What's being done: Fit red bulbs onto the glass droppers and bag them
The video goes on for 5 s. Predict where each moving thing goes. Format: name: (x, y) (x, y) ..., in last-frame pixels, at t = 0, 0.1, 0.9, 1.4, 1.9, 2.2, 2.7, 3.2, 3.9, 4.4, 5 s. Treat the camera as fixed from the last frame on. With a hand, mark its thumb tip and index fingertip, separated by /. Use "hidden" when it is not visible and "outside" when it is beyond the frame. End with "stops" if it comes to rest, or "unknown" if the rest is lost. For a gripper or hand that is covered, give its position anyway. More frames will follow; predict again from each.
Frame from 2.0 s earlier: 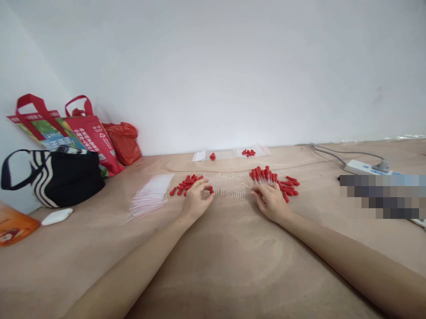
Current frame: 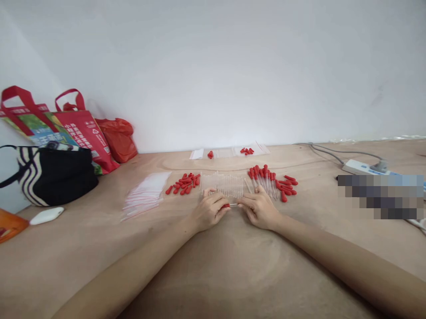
red rubber bulb: (226, 206) (225, 205) (246, 173) (246, 174) (246, 174) (246, 174) (246, 174) (246, 174) (246, 174) (246, 174) hidden
glass dropper tube: (234, 206) (234, 205) (250, 183) hidden hidden hidden hidden hidden hidden hidden hidden
red rubber bulb: hidden hidden hidden (193, 182) (197, 178) (226, 204) (224, 200) (227, 201) (226, 205) (228, 210) (254, 175)
glass dropper tube: hidden hidden hidden hidden hidden (255, 187) (240, 200) (239, 202) (237, 206) (237, 210) hidden
left hand: (229, 206)/(228, 209) (228, 205)/(228, 208) (199, 186)/(195, 186) (197, 184)/(193, 184) (197, 181)/(196, 181) (219, 205)/(220, 203) (226, 202)/(226, 202) (229, 203)/(231, 202) (233, 207)/(231, 209) (234, 211)/(232, 214) (221, 200)/(219, 194)
right hand: (241, 204)/(239, 209) (240, 203)/(238, 208) (249, 177)/(251, 179) (247, 185)/(252, 188) (251, 186)/(254, 188) (258, 192)/(260, 195) (246, 203)/(243, 202) (245, 205)/(242, 205) (243, 206)/(240, 208) (239, 208)/(238, 212) (252, 179)/(253, 183)

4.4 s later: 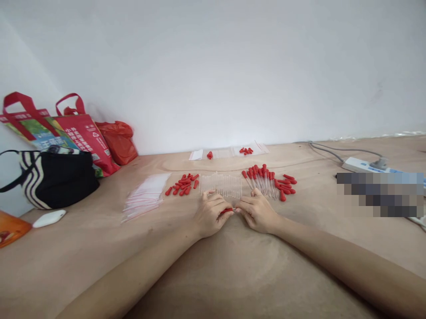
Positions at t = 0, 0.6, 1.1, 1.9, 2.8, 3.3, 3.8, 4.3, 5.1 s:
red rubber bulb: (227, 210) (253, 175) hidden hidden hidden hidden hidden hidden hidden
red rubber bulb: hidden hidden hidden (279, 182) (242, 196) (244, 195) (242, 198) (241, 200) (241, 207)
glass dropper tube: hidden hidden hidden hidden (222, 183) (222, 195) (228, 199) (233, 199) (233, 205)
left hand: (233, 211)/(231, 214) (220, 200)/(218, 194) (219, 200)/(216, 198) (219, 194)/(216, 192) (225, 183)/(222, 186) (215, 197)/(215, 200) (219, 200)/(222, 201) (223, 202)/(232, 200) (219, 207)/(231, 206)
right hand: (238, 208)/(237, 212) (250, 179)/(252, 183) (250, 175)/(250, 175) (277, 182)/(281, 187) (246, 199)/(241, 193) (247, 199)/(242, 196) (243, 202)/(238, 200) (242, 202)/(236, 200) (241, 208)/(235, 206)

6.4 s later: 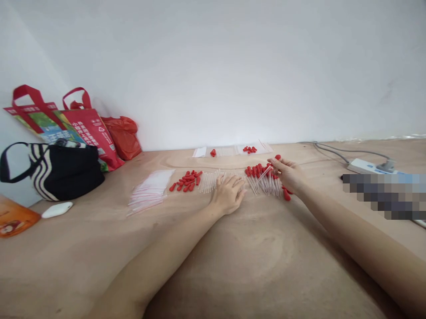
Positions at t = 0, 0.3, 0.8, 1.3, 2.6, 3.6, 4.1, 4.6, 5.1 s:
red rubber bulb: (277, 159) (269, 154) (250, 166) (243, 174) stops
glass dropper tube: (266, 172) (261, 169) (251, 179) (246, 184) stops
red rubber bulb: hidden hidden hidden (283, 178) (252, 192) (243, 202) (245, 203) (244, 205) (248, 203)
glass dropper tube: hidden hidden hidden hidden (227, 200) (232, 204) stops
left hand: (245, 191)/(246, 185) (254, 194)/(254, 187) (242, 193)/(241, 184) (240, 188)/(238, 185) (220, 201)/(220, 204) (232, 203)/(229, 206) (228, 204)/(231, 209) (228, 206)/(232, 210) (228, 203)/(228, 208)
right hand: (270, 161)/(269, 165) (263, 155)/(262, 164) (246, 168)/(249, 167) (275, 180)/(280, 182) (252, 196)/(248, 192) (241, 207)/(237, 204) (243, 207)/(240, 206) (239, 208)/(239, 207) (245, 207)/(244, 206)

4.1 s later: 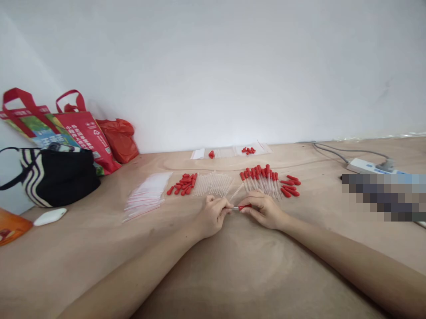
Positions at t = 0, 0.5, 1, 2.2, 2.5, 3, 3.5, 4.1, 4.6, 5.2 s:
red rubber bulb: (244, 206) (243, 209) (248, 207) (256, 160) (246, 169) hidden hidden hidden hidden hidden
glass dropper tube: (234, 208) (232, 210) (233, 208) (256, 174) hidden hidden hidden hidden hidden hidden
red rubber bulb: hidden hidden hidden hidden hidden (289, 184) (285, 188) (246, 194) (247, 196) (242, 204)
glass dropper tube: hidden hidden hidden hidden hidden hidden (235, 189) (229, 209) (228, 208) (231, 205)
left hand: (227, 208)/(230, 212) (227, 209)/(231, 213) (227, 207)/(227, 212) (238, 197)/(234, 193) (238, 194)/(233, 193) (232, 197)/(231, 192) (232, 193)/(230, 194) (225, 211)/(223, 211) (227, 209)/(226, 208) (227, 204)/(225, 206)
right hand: (242, 210)/(239, 210) (239, 212)/(238, 210) (245, 211)/(243, 209) (254, 161)/(252, 161) (243, 169)/(245, 167) (282, 184)/(287, 185) (282, 192)/(289, 196) (251, 198)/(250, 198) (248, 200)/(242, 198) (243, 207)/(239, 207)

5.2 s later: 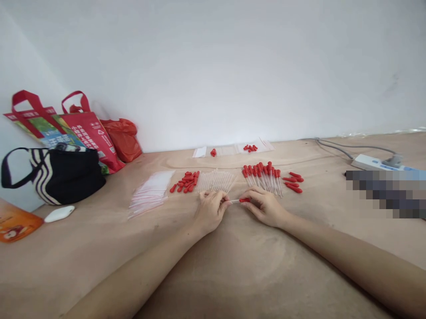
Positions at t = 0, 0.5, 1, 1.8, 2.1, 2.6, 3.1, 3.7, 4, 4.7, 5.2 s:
red rubber bulb: (244, 200) (245, 203) (245, 206) (249, 203) (248, 206) (250, 197) (271, 152) (266, 162) hidden hidden hidden
glass dropper tube: (233, 202) (236, 203) (236, 206) (236, 204) (236, 206) (236, 202) (264, 170) hidden hidden hidden hidden
red rubber bulb: hidden hidden hidden hidden hidden hidden hidden hidden (295, 178) (289, 179) (243, 195)
left hand: (229, 201)/(227, 203) (233, 204)/(229, 208) (233, 205)/(229, 212) (231, 204)/(230, 209) (231, 205)/(230, 211) (232, 203)/(231, 210) (232, 198)/(231, 190) (234, 186)/(231, 183) (235, 185)/(232, 184) (228, 195)/(227, 197) (220, 198)/(226, 199)
right hand: (245, 204)/(241, 203) (244, 206)/(239, 206) (244, 210)/(240, 209) (245, 208)/(245, 207) (244, 211)/(242, 210) (245, 206)/(244, 199) (264, 156)/(265, 153) (263, 161)/(265, 161) (291, 176)/(297, 179) (289, 184)/(290, 186) (244, 197)/(237, 196)

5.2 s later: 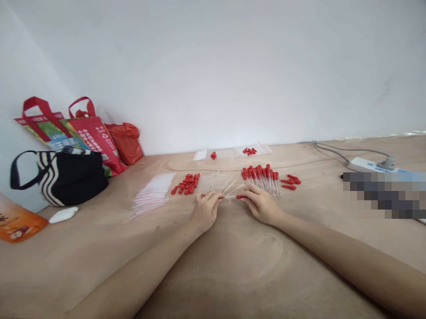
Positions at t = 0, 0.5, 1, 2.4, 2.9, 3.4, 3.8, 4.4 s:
red rubber bulb: (242, 197) (242, 197) (243, 200) (242, 207) (245, 200) (262, 173) (255, 162) (238, 175)
glass dropper tube: (228, 198) (230, 197) (234, 200) (235, 206) (235, 201) (248, 182) (250, 177) (244, 186)
left hand: (219, 199)/(225, 201) (221, 199)/(227, 201) (227, 202)/(232, 201) (231, 206)/(235, 209) (233, 203)/(233, 206) (222, 188)/(227, 187) (235, 190)/(231, 191) (227, 198)/(222, 198)
right hand: (243, 199)/(236, 198) (242, 200)/(238, 200) (240, 204)/(237, 203) (239, 210)/(239, 209) (241, 204)/(239, 203) (255, 176)/(255, 173) (247, 163)/(252, 164) (239, 167)/(245, 164)

